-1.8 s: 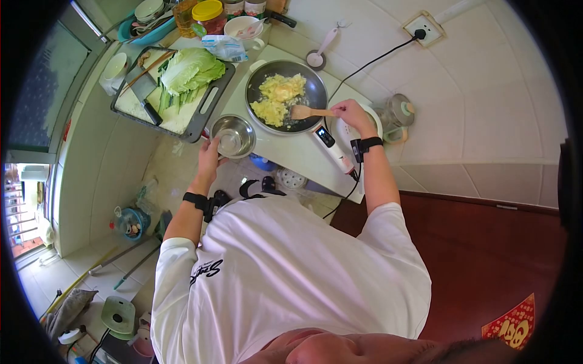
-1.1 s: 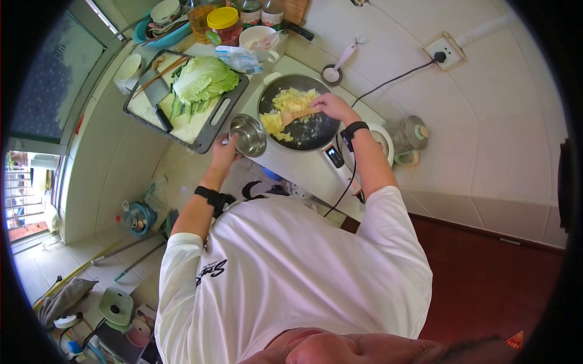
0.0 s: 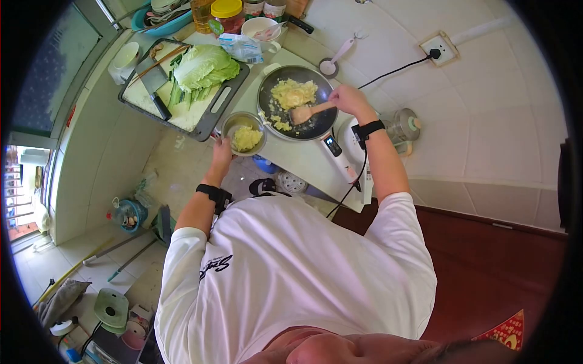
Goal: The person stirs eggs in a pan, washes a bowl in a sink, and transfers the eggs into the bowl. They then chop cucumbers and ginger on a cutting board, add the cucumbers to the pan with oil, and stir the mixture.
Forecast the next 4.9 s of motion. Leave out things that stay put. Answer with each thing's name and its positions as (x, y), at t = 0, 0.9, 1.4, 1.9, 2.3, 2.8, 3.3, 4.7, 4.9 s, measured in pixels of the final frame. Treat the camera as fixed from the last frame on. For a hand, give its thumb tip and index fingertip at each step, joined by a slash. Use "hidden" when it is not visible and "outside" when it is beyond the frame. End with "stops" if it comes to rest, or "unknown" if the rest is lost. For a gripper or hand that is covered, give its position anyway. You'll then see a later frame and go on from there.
wooden spatula: (312, 110) (280, 104) (284, 105) (306, 103) (333, 96) (302, 97) (301, 106) (280, 120) (303, 108)
scrambled eggs: (291, 96) (284, 92) (284, 92) (287, 93) (292, 94) (271, 97) (272, 107) (247, 137) (246, 136)
left hand: (228, 135)/(229, 133) (231, 127)/(232, 130) (229, 122)/(229, 123) (221, 132)/(222, 134) (221, 145)/(227, 152) (218, 150)/(226, 152) (226, 137)/(228, 144) stops
right hand: (333, 101)/(331, 100) (307, 91)/(304, 90) (309, 99)/(304, 98) (330, 99)/(327, 98) (353, 93)/(354, 92) (318, 96)/(316, 95) (319, 102)/(315, 101) (303, 114)/(298, 113) (330, 103)/(326, 102)

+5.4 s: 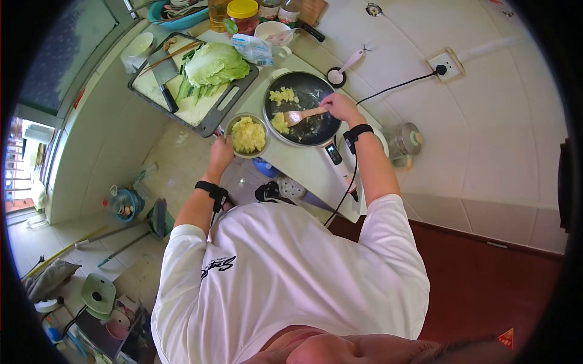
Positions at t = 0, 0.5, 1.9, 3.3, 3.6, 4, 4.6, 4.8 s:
wooden spatula: (305, 114) (300, 110) (283, 113) (301, 108) (274, 112) (324, 96) (334, 109) (318, 112)
right hand: (326, 107)/(323, 106) (325, 104)/(321, 103) (309, 102)/(305, 102) (321, 100)/(318, 99) (296, 103)/(294, 103) (344, 92)/(343, 92) (354, 101)/(354, 101) (340, 107)/(337, 107)

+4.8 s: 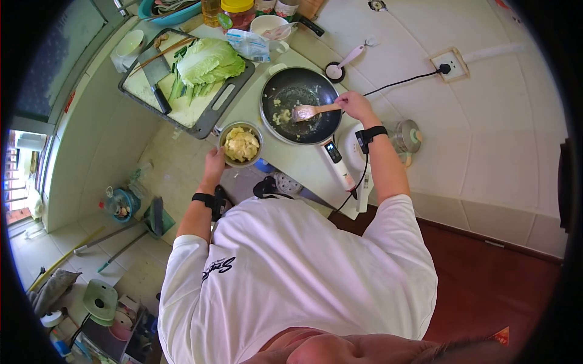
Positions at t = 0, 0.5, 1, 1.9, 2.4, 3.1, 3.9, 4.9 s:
small steel bowl: (240, 145) (243, 137) (242, 135) (247, 141) (249, 143) (250, 144) (253, 147) (241, 154)
wooden spatula: (317, 109) (297, 107) (299, 91) (295, 115) (297, 110) (312, 113) (299, 115) (315, 118)
scrambled eggs: (241, 145) (244, 137) (243, 136) (247, 141) (249, 143) (250, 145) (253, 148) (241, 154)
left hand: (222, 146)/(227, 147) (225, 137)/(229, 140) (226, 136)/(228, 138) (230, 138)/(233, 142) (231, 139)/(234, 144) (232, 142)/(236, 143) (237, 144)/(239, 147) (222, 155)/(227, 155)
right hand: (340, 104)/(337, 104) (319, 99)/(316, 98) (313, 91)/(313, 91) (310, 104)/(308, 102) (320, 97)/(316, 96) (326, 102)/(325, 101) (318, 99)/(315, 100) (340, 126)/(337, 124)

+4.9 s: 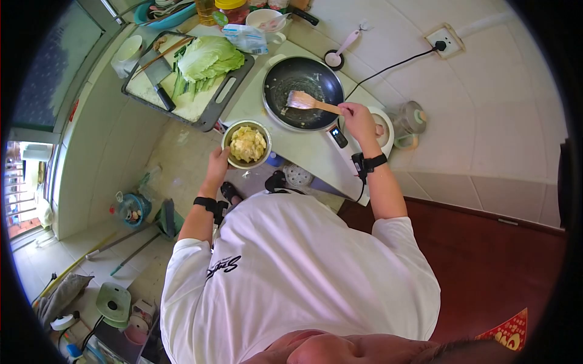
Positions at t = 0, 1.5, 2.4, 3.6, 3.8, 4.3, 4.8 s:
small steel bowl: (247, 145) (317, 154) stops
wooden spatula: (317, 104) (331, 112) (355, 124) (365, 156) (368, 153) (375, 147) (355, 130)
scrambled eggs: (247, 145) (317, 154) stops
left hand: (228, 147)/(233, 148) (264, 115)/(257, 106) (271, 134)/(268, 127) (302, 151)/(304, 145) (266, 143)/(266, 135) (271, 138)/(270, 136) (308, 154)/(309, 147)
right hand: (342, 109)/(340, 108) (352, 136)/(351, 130) (372, 154)/(371, 147) (372, 190)/(374, 183) (377, 185)/(377, 179) (388, 178)/(388, 171) (372, 157)/(371, 149)

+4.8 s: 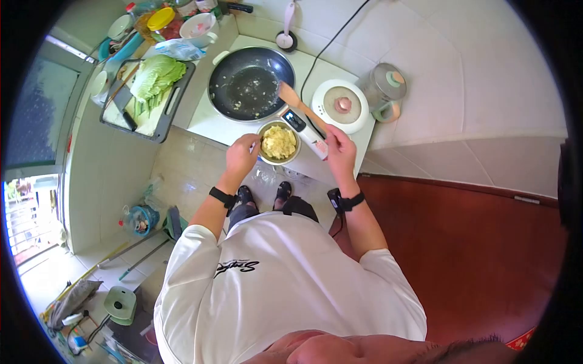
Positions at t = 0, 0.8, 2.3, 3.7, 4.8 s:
wooden spatula: (303, 108) (258, 104) (254, 100) stops
black-handled cleaver: (123, 105) (123, 105) (117, 105) (180, 108) (161, 93)
pair of wooden chopsticks: (122, 85) (122, 85) (121, 70) (102, 95) hidden
green lettuce leaves: (158, 77) (158, 77) (158, 77) (148, 73) (121, 90)
left hand: (258, 145)/(259, 137) (168, 165)/(167, 157) (117, 82)/(119, 82) (131, 76)/(138, 72) (122, 97)/(115, 83)
right hand: (328, 135)/(326, 126) (272, 126)/(267, 120) (117, 128)/(114, 112) (162, 160)/(172, 137) (147, 129)/(157, 111)

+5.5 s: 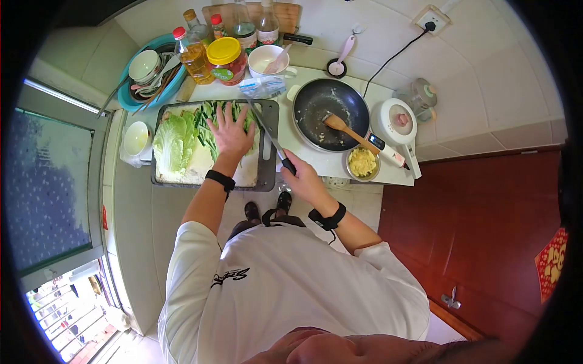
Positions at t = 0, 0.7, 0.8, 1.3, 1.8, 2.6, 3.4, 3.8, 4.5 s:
black-handled cleaver: (268, 133) (261, 143) (255, 143) (251, 154) (272, 156) (365, 118) (246, 128) (241, 134) (233, 142)
bunch of cucumber strips: (232, 123) (237, 127) (235, 125) (233, 127) (255, 121) (331, 109) (317, 114) stops
left hand: (253, 124)/(244, 103) (257, 130)/(242, 110) (254, 131)/(240, 114) (246, 136)/(243, 123) (265, 134)/(265, 120) (340, 112)/(340, 102) (225, 115)/(220, 102) (217, 142)/(218, 126) (220, 143)/(209, 123)
right hand: (283, 171)/(285, 150) (270, 171)/(264, 173) (261, 171)/(256, 173) (254, 176)/(246, 178) (273, 174)/(266, 177) (365, 143)/(361, 146) (274, 161)/(277, 150) (266, 170)/(271, 161) (254, 178)/(260, 167)

